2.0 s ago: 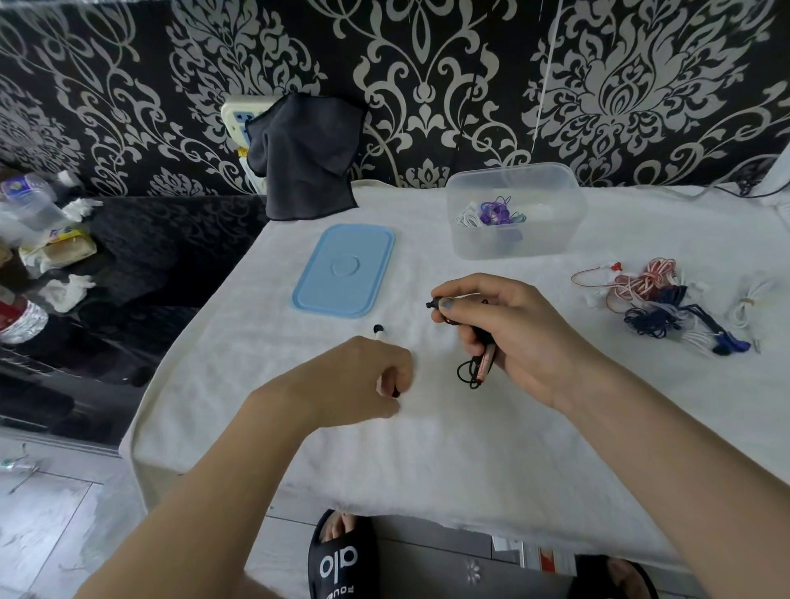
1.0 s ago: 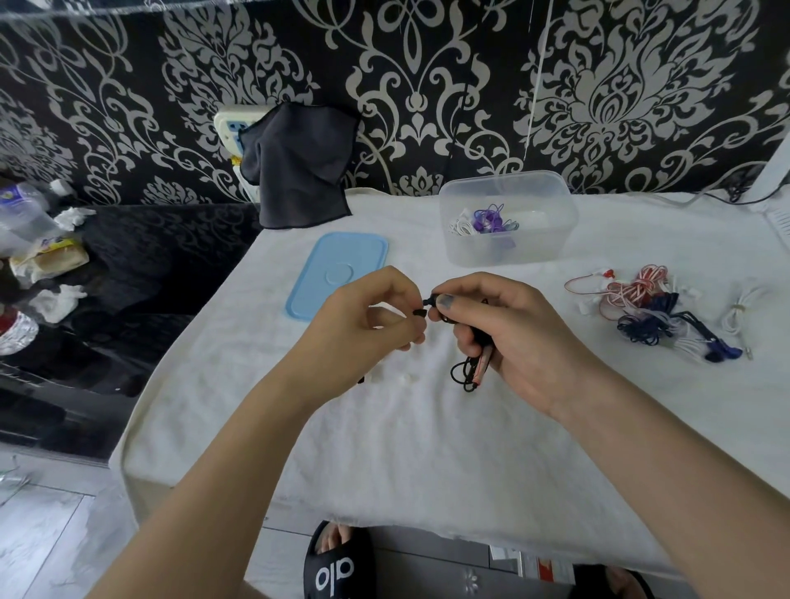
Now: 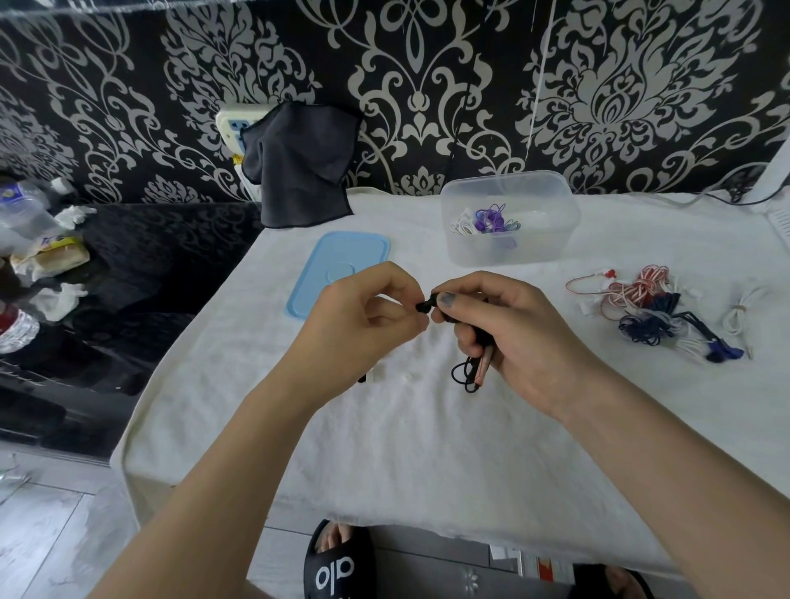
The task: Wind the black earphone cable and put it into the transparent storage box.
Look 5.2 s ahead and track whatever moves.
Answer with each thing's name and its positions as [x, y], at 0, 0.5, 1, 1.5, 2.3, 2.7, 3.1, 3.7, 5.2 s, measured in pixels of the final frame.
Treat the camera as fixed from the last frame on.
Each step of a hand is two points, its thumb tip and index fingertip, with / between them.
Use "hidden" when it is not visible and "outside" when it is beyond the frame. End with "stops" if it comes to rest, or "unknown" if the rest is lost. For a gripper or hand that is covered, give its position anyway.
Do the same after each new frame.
black earphones: [476, 353] [478, 354] [486, 363] [494, 367] [485, 364] [492, 368] [493, 367] [478, 364] [464, 361]
black ear tip: [422, 308] [426, 311] [427, 310] [432, 314] [429, 306] [433, 308] [439, 306] [438, 297] hidden
left hand: [422, 317]/[412, 309] [421, 322]/[422, 312] [420, 319]/[420, 311] [425, 318]/[423, 313] [419, 307]/[422, 299] [429, 306]/[427, 305] [424, 305]/[420, 303] [428, 308]/[430, 302] [412, 302]/[415, 306]
right hand: [445, 304]/[435, 306] [444, 305]/[435, 309] [441, 310]/[442, 320] [446, 316]/[447, 325] [443, 304]/[457, 308] [448, 309]/[458, 314] [450, 306]/[460, 315] [447, 299]/[444, 304] [432, 297]/[435, 307]

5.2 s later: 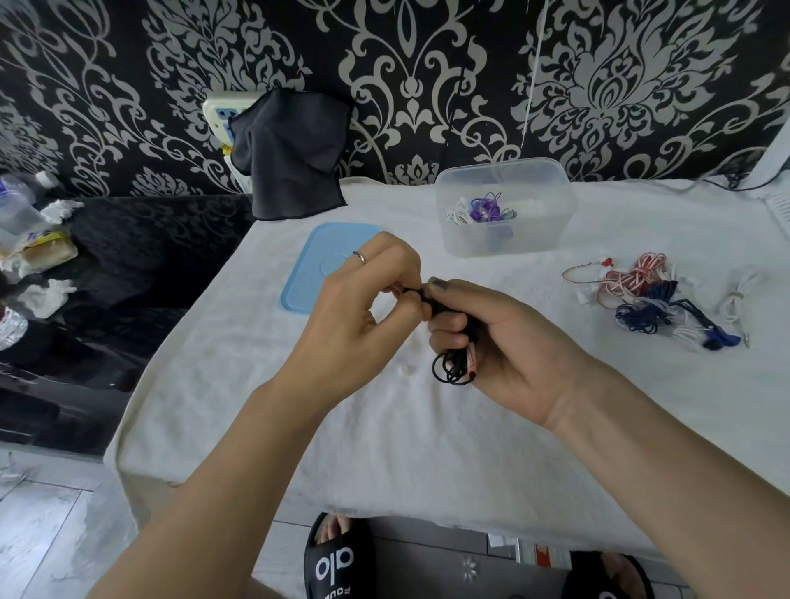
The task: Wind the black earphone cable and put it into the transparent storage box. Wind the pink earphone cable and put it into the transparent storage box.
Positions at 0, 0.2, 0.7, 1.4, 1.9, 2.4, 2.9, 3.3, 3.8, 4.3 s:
black earphones: [458, 353] [460, 350] [500, 305] [524, 204] [512, 203] [525, 210] stops
pink earphones: [633, 277] [633, 277] [633, 277] [633, 277] [633, 277] [633, 277] [583, 294] [547, 306] [516, 369] [511, 371]
white earphones: [588, 295] [588, 295] [588, 295] [588, 295] [588, 295] [588, 295] [578, 292] [573, 310] [529, 373] [528, 383]
left hand: [405, 293]/[408, 298] [414, 291]/[409, 295] [459, 253]/[460, 263] [482, 173]/[489, 177] [475, 171]/[487, 182] [497, 192]/[501, 182] [502, 306]/[504, 292] [485, 304]/[478, 269] [466, 312]/[477, 333] [477, 303]/[484, 329]
right hand: [425, 288]/[429, 298] [431, 282]/[439, 294] [476, 249]/[473, 251] [496, 177]/[497, 176] [495, 167]/[497, 176] [565, 131]/[562, 133] [588, 282]/[578, 288] [543, 273]/[535, 272] [522, 294]/[512, 280] [517, 344]/[511, 288]

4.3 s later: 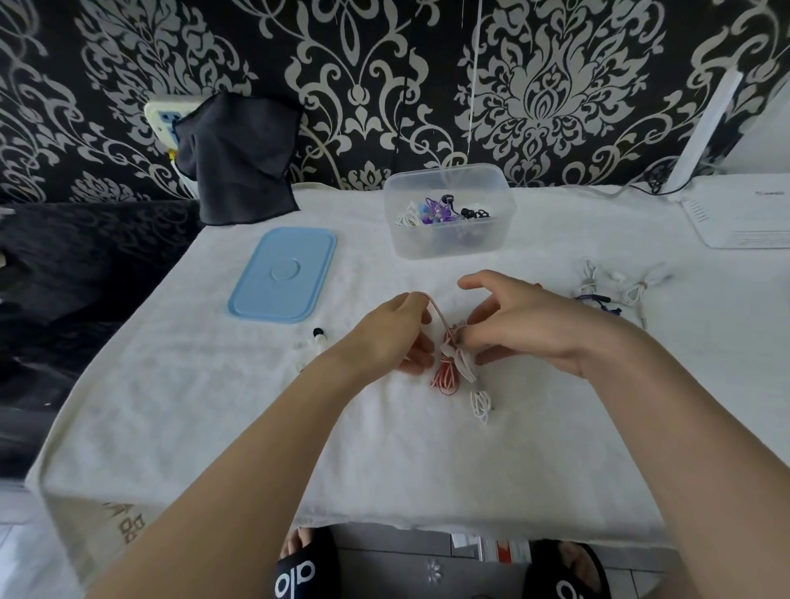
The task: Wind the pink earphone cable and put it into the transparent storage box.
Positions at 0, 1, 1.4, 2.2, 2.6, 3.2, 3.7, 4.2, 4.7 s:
pink earphones: [447, 364] [430, 336] [368, 309] [384, 295] [398, 361] [426, 381] [413, 381] [405, 383] [400, 384]
white earphones: [470, 377] [475, 336] [536, 372] hidden hidden [545, 335] stops
left hand: [422, 302]/[432, 327] [435, 321]/[422, 307] [371, 297]/[376, 286] [392, 234]/[412, 269] [398, 315]/[411, 330] [386, 310]/[397, 332] [371, 301]/[364, 307] [353, 304]/[362, 306] [336, 325]/[342, 324]
right hand: [460, 340]/[455, 287] [453, 272]/[447, 275] [464, 304]/[467, 320] [427, 267]/[398, 308] [447, 259]/[433, 260] [430, 281]/[420, 274] [397, 272]/[386, 265] [371, 305]/[358, 296] [373, 306]/[363, 304]

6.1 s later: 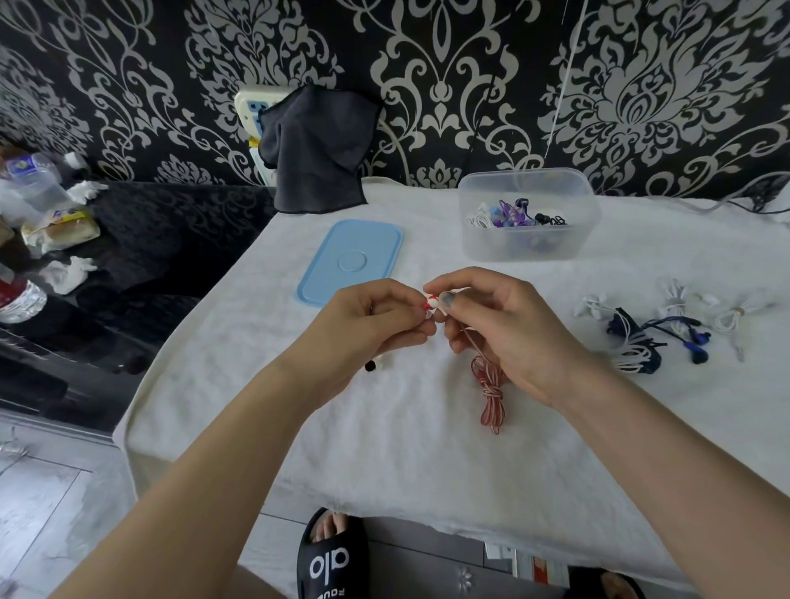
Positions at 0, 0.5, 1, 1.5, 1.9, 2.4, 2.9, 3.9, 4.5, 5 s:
pink earphones: [491, 390] [498, 380] [499, 374] [499, 375] [497, 375] [494, 379] [491, 388] [483, 388] [464, 397] [463, 399]
white ear tip: [427, 311] [422, 307] [423, 306] [422, 298] [427, 294] [426, 292] [425, 299] [434, 296] [422, 302] [430, 291]
left hand: [417, 315]/[426, 313] [410, 312]/[428, 308] [407, 315]/[429, 308] [406, 308]/[423, 298] [420, 298]/[428, 297] [416, 299]/[420, 287] [417, 303]/[413, 301] [422, 297]/[427, 298] [422, 312]/[418, 302] [416, 287]/[425, 292]
right hand: [444, 299]/[426, 295] [444, 301]/[434, 292] [441, 301]/[434, 298] [437, 298]/[433, 296] [445, 297]/[444, 296] [441, 300]/[442, 299] [438, 304]/[439, 305] [450, 297]/[445, 297] [436, 303]/[431, 303] [436, 296]/[438, 293]

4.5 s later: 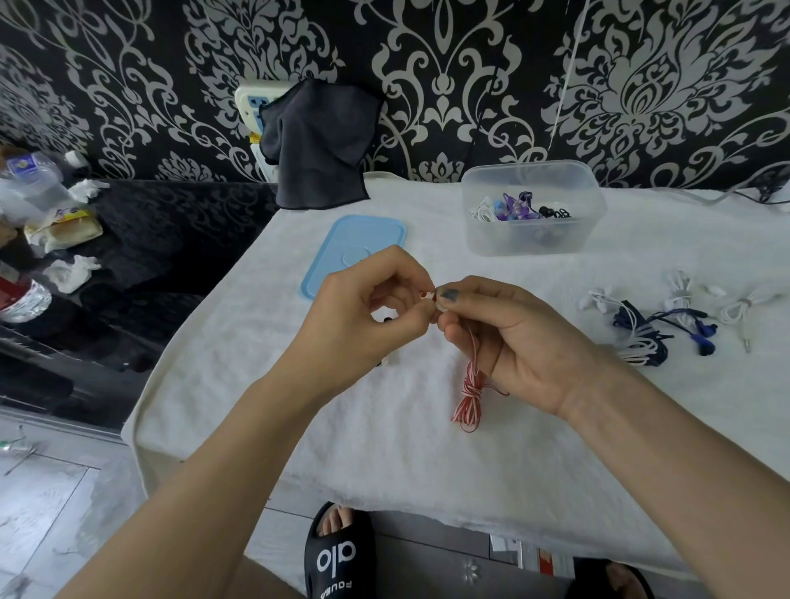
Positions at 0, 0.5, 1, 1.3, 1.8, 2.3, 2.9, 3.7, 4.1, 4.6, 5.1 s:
pink earphones: [472, 392] [471, 393] [450, 396] [450, 405] [434, 397] stops
white ear tip: [430, 296] [436, 285] [438, 284] [438, 280] [419, 293] [406, 325] stops
white ear tip: hidden hidden hidden hidden hidden hidden hidden [407, 309] [417, 294] [422, 286] [423, 290]
left hand: [429, 306]/[425, 297] [423, 281]/[432, 287] [436, 291]/[437, 283] [443, 292]/[440, 279] [415, 300]/[416, 296] [393, 323]/[399, 329] [379, 354]/[385, 347] [403, 313]/[402, 312] [410, 306]/[411, 297] [414, 293]/[416, 285] [411, 293]/[420, 287]
right hand: [443, 297]/[438, 297] [442, 290]/[445, 288] [446, 289]/[411, 285] [450, 286]/[422, 282] [435, 301]/[440, 294] [448, 300]/[434, 293] [442, 304]/[427, 296] [439, 307]/[436, 303] [441, 296]/[439, 294] [444, 292]/[441, 293] [437, 296]/[433, 296]

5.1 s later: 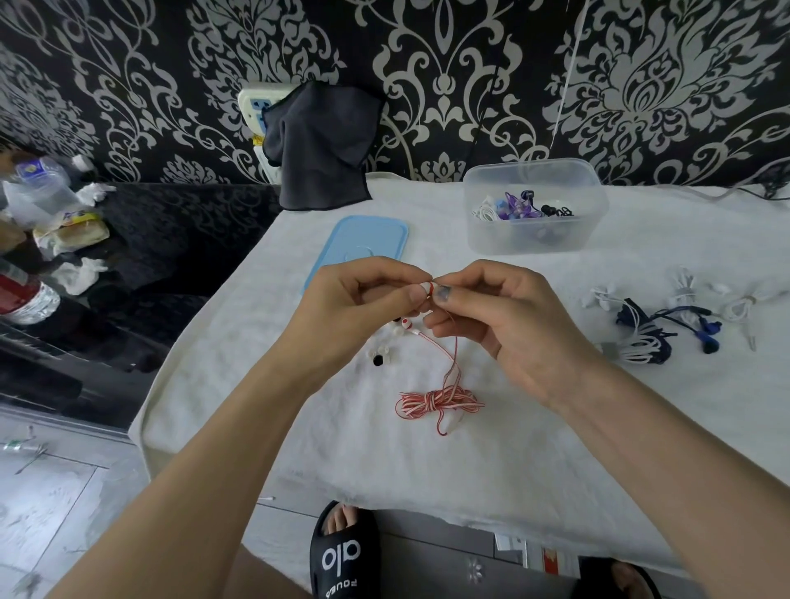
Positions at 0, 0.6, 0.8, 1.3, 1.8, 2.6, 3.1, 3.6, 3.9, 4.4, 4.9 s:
pink earphones: [436, 400] [435, 398] [435, 398] [435, 398] [438, 398] [441, 398] [445, 382] [448, 377] [446, 388] [441, 388] [440, 388]
white ear tip: [425, 289] [425, 287] [427, 285] [426, 284] [427, 286] [431, 289] [437, 281] [435, 284] [426, 290] [410, 298] hidden
left hand: [413, 293]/[422, 286] [417, 290]/[426, 285] [419, 291]/[425, 287] [418, 292]/[421, 292] [421, 292]/[424, 290] [422, 295]/[426, 288] [424, 285]/[429, 283] [425, 293]/[431, 284] [428, 301]/[424, 297] [416, 303]/[404, 307] [421, 272]/[398, 298]
right hand: [438, 295]/[435, 295] [441, 294]/[437, 294] [440, 292]/[439, 290] [440, 295]/[441, 294] [441, 293]/[442, 293] [445, 296]/[446, 295] [447, 290]/[447, 290] [440, 297]/[442, 295] [443, 298]/[433, 297] [440, 303]/[416, 303] [436, 283]/[416, 293]

